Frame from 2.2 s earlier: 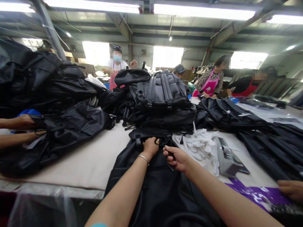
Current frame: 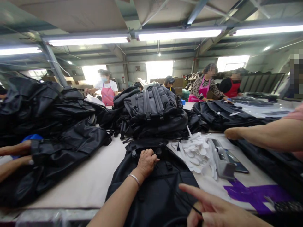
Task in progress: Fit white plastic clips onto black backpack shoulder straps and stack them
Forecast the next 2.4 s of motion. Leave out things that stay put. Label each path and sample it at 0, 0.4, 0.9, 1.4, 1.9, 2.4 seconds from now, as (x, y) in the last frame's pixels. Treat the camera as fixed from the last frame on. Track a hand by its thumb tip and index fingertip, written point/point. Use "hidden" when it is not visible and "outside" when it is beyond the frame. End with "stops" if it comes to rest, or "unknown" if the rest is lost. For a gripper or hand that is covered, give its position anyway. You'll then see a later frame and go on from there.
black backpack with buckled flap: (154, 191) (151, 189) (149, 182) (150, 184) (147, 184) (149, 188)
right hand: (204, 221)/(180, 188) (159, 170)/(160, 174) (162, 168)/(163, 175) (167, 169)/(163, 164) (151, 170)/(150, 170) (173, 191)/(172, 197)

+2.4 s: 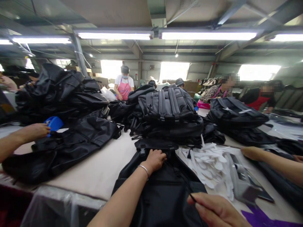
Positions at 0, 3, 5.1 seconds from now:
black backpack with buckled flap: (161, 191) (157, 184) (158, 183)
left hand: (166, 159)/(165, 160) (156, 154)/(156, 156) (154, 155)/(155, 153)
right hand: (197, 205)/(191, 209) (159, 152)/(154, 150) (156, 147)/(158, 148)

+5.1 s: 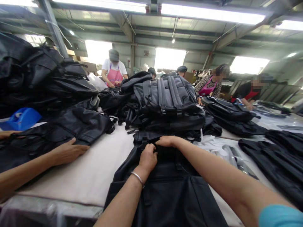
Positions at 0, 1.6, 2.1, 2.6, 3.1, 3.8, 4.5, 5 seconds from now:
black backpack with buckled flap: (160, 184) (159, 183) (160, 182) (160, 182) (158, 181) (163, 183) (162, 177) (162, 181)
left hand: (155, 153)/(156, 151) (160, 162)/(162, 156) (160, 162)/(161, 162) (159, 162)/(161, 161) (164, 163)/(165, 151) (167, 148)/(165, 148) (170, 150)/(163, 145) (173, 153)/(171, 146)
right hand: (156, 143)/(158, 144) (156, 148)/(158, 146) (152, 147)/(156, 145) (153, 147)/(159, 148) (155, 146)/(159, 146) (176, 134)/(170, 133) (175, 149)/(169, 144) (176, 148)/(172, 147)

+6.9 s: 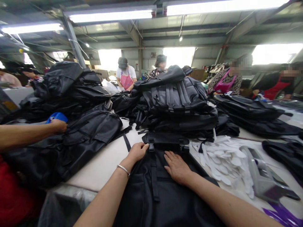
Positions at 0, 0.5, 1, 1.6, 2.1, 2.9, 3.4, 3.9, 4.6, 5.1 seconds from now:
black backpack with buckled flap: (167, 184) (170, 194) (170, 191) (170, 184) (171, 179) (176, 192) (174, 189) (171, 184) (173, 184) (175, 186)
left hand: (147, 146)/(145, 149) (147, 152)/(147, 150) (149, 143)/(146, 149) (150, 134)/(146, 137) (148, 134)/(146, 136) (150, 140)/(148, 141) (150, 138)/(146, 136) (178, 149)/(184, 138) (176, 143)/(177, 142) (176, 148)/(182, 141)
right hand: (166, 168)/(164, 156) (177, 181)/(168, 172) (157, 197)/(158, 194) (157, 184)/(157, 183) (145, 180)/(145, 181) outside (191, 190)/(185, 186) (194, 170)/(191, 171) (225, 226)/(225, 226) (198, 179)/(200, 187)

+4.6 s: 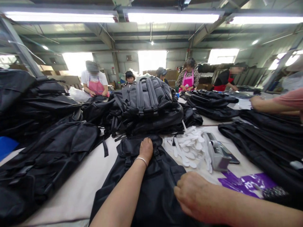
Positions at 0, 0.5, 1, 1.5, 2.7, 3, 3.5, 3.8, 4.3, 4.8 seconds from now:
left hand: (149, 144)/(151, 141) (149, 148)/(155, 140) (149, 147)/(152, 139) (148, 151)/(153, 144) (152, 155)/(153, 157) (152, 146)/(152, 152) (152, 145)/(150, 150) (157, 148)/(155, 155) (160, 149)/(156, 156) (158, 147)/(158, 150)
right hand: (180, 208)/(181, 207) (157, 174)/(161, 180) (167, 205)/(160, 210) (168, 204)/(168, 215) (158, 160)/(157, 160) (156, 159)/(157, 160) (158, 158)/(157, 162) (166, 168)/(164, 163) (167, 178)/(168, 179) (167, 185)/(166, 183)

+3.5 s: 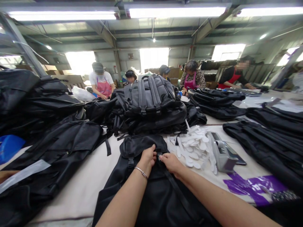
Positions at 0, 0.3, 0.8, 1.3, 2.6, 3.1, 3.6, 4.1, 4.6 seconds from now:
black backpack with buckled flap: (150, 184) (150, 184) (150, 186) (153, 185) (157, 183) (155, 183) (152, 183) (149, 184) (148, 183)
left hand: (155, 144)/(153, 149) (160, 148)/(158, 154) (163, 148)/(159, 155) (161, 146)/(161, 149) (160, 145)/(161, 149) (163, 149)/(164, 150) (167, 152)/(164, 157) (163, 154)/(161, 160) (162, 153)/(162, 158)
right hand: (161, 157)/(160, 162) (170, 168)/(167, 163) (171, 178)/(171, 179) (171, 185)/(169, 183) (179, 188)/(169, 187) (164, 160)/(163, 159) (165, 161)/(164, 159) (164, 160)/(164, 161) (166, 162)/(166, 160)

